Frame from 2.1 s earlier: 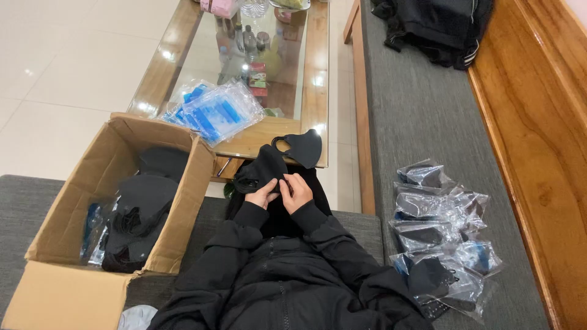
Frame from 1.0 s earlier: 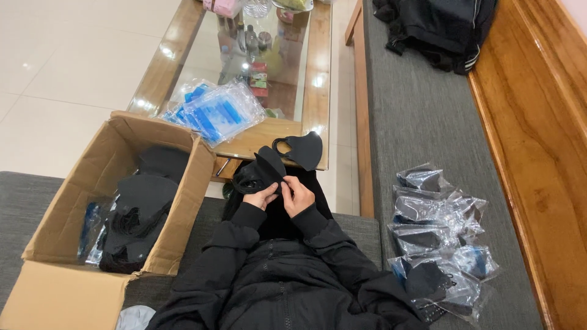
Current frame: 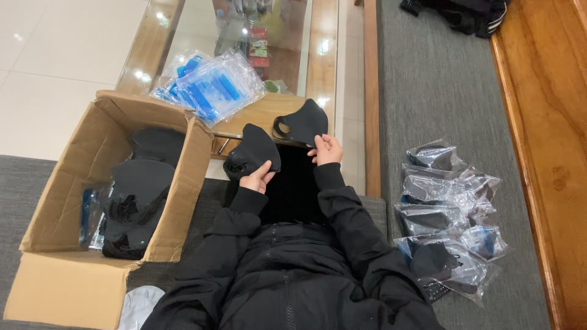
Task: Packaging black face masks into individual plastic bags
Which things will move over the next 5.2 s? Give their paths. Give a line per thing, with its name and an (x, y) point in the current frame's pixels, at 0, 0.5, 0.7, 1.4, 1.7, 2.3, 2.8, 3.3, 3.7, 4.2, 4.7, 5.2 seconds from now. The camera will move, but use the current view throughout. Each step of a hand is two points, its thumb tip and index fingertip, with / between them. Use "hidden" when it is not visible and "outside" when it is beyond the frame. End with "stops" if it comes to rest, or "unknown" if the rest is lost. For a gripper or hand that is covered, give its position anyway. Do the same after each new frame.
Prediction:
black face mask: hidden hidden hidden hidden hidden (269, 147) (269, 149) (269, 145) (303, 127) stops
left hand: (269, 162)/(269, 165) (271, 159)/(270, 166) (272, 161)/(267, 169) (281, 163)/(269, 167) (278, 164)/(264, 164) (280, 164)/(265, 164) (281, 165)/(264, 168) (279, 164)/(269, 172) (268, 163)/(268, 172) (268, 162)/(267, 169) (280, 163)/(263, 165) (277, 166)/(264, 165)
right hand: (318, 136)/(320, 137) (318, 138)/(325, 137) (316, 138)/(326, 136) (282, 164)/(288, 147) (283, 167)/(290, 146) (278, 170)/(279, 165) (287, 164)/(287, 159) (289, 156)/(286, 152) (313, 139)/(316, 138) (315, 137)/(322, 134) (279, 164)/(286, 152) (281, 168)/(286, 153)

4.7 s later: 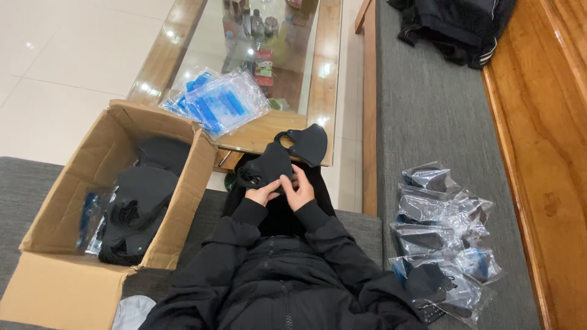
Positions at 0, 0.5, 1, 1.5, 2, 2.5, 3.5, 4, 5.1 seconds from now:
black face mask: hidden hidden hidden (273, 162) (271, 161) (272, 161) (305, 141) stops
left hand: (283, 176)/(266, 177) (281, 179)/(268, 177) (279, 178)/(266, 178) (279, 177)/(265, 177) (279, 177)/(267, 176) (282, 177)/(269, 176) (273, 176)/(265, 180) (274, 176)/(252, 180) (276, 176)/(263, 179)
right hand: (283, 176)/(290, 165) (284, 181)/(290, 166) (284, 182)/(292, 163) (282, 183)/(285, 176) (281, 183)/(281, 177) (281, 182)/(281, 177) (316, 153)/(318, 153) (316, 155)/(323, 148) (286, 167)/(292, 157)

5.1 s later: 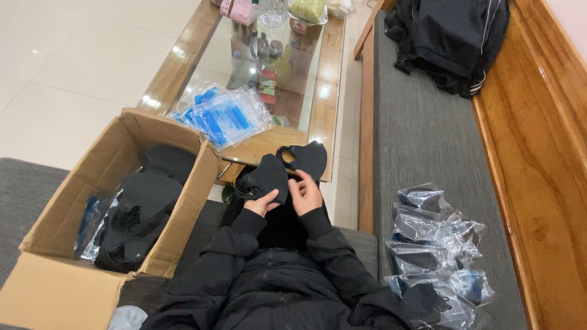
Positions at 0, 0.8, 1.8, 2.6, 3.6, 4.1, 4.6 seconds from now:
black face mask: hidden hidden (274, 173) (282, 167) (306, 159) stops
right hand: (290, 180)/(296, 172) (283, 189)/(291, 170) (279, 191)/(281, 187) (299, 177)/(301, 173) (315, 171)/(326, 165) (280, 187)/(287, 175) (281, 189)/(289, 170)

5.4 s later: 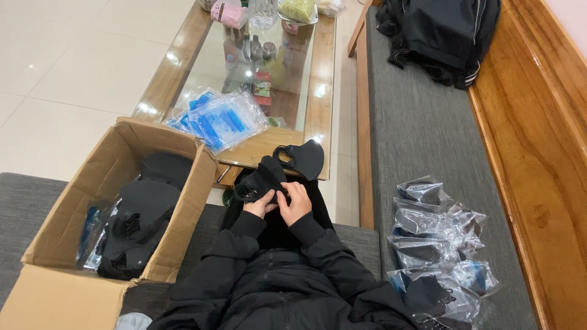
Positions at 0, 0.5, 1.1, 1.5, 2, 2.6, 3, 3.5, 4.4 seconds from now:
black face mask: (271, 173) (271, 172) (270, 172) (269, 172) (270, 172) (271, 172) (271, 172) (303, 155) (300, 159)
right hand: (278, 191)/(280, 186) (276, 193)/(276, 188) (276, 193)/(274, 189) (276, 194)/(272, 189) (276, 193)/(275, 188) (276, 192)/(276, 187) (284, 185)/(284, 181) (311, 167)/(312, 166) (309, 169)/(320, 158)

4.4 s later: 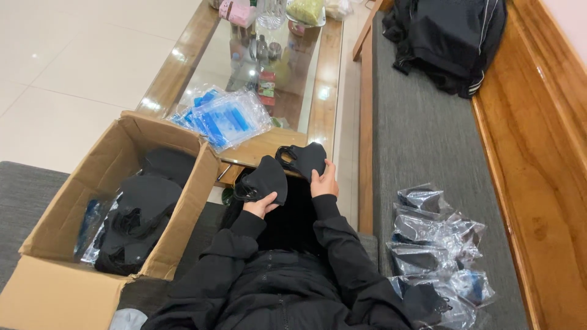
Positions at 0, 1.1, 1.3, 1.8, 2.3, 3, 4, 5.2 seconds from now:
stack of black face masks: (262, 182) (263, 185) (264, 185) (262, 186) (264, 185) (260, 190) (264, 184) (272, 189)
black face mask: hidden hidden hidden (276, 177) (276, 177) (287, 168) (307, 161) (310, 164)
right hand: (314, 171)/(325, 161) (282, 197)/(290, 177) (284, 197)/(288, 179) (280, 198)/(282, 194) (283, 196)/(283, 193) (301, 179)/(303, 175) (314, 172)/(321, 164) (289, 198)/(296, 180)

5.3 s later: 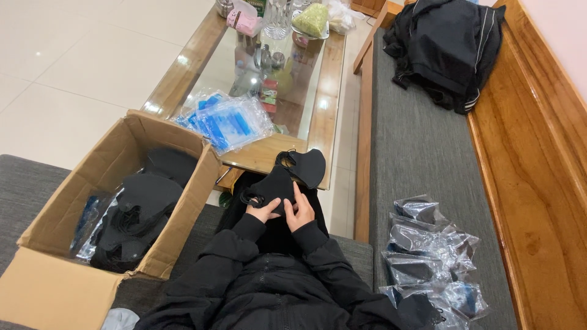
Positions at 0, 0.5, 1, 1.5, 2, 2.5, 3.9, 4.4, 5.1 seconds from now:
black face mask: hidden (275, 181) (276, 182) (293, 167) (305, 167) stops
left hand: (282, 196)/(268, 197) (281, 196)/(272, 194) (284, 200)/(275, 195) (281, 198)/(267, 195) (280, 198)/(256, 197) (280, 199)/(264, 196) (279, 197)/(266, 195) (279, 197)/(262, 196) (279, 198)/(268, 197)
right hand: (286, 200)/(294, 182) (283, 201)/(283, 193) (290, 196)/(289, 191) (305, 180)/(309, 177) (315, 176)/(322, 172) (302, 181)/(304, 167) (281, 202)/(291, 183) (283, 202)/(288, 185) (281, 202)/(283, 198)

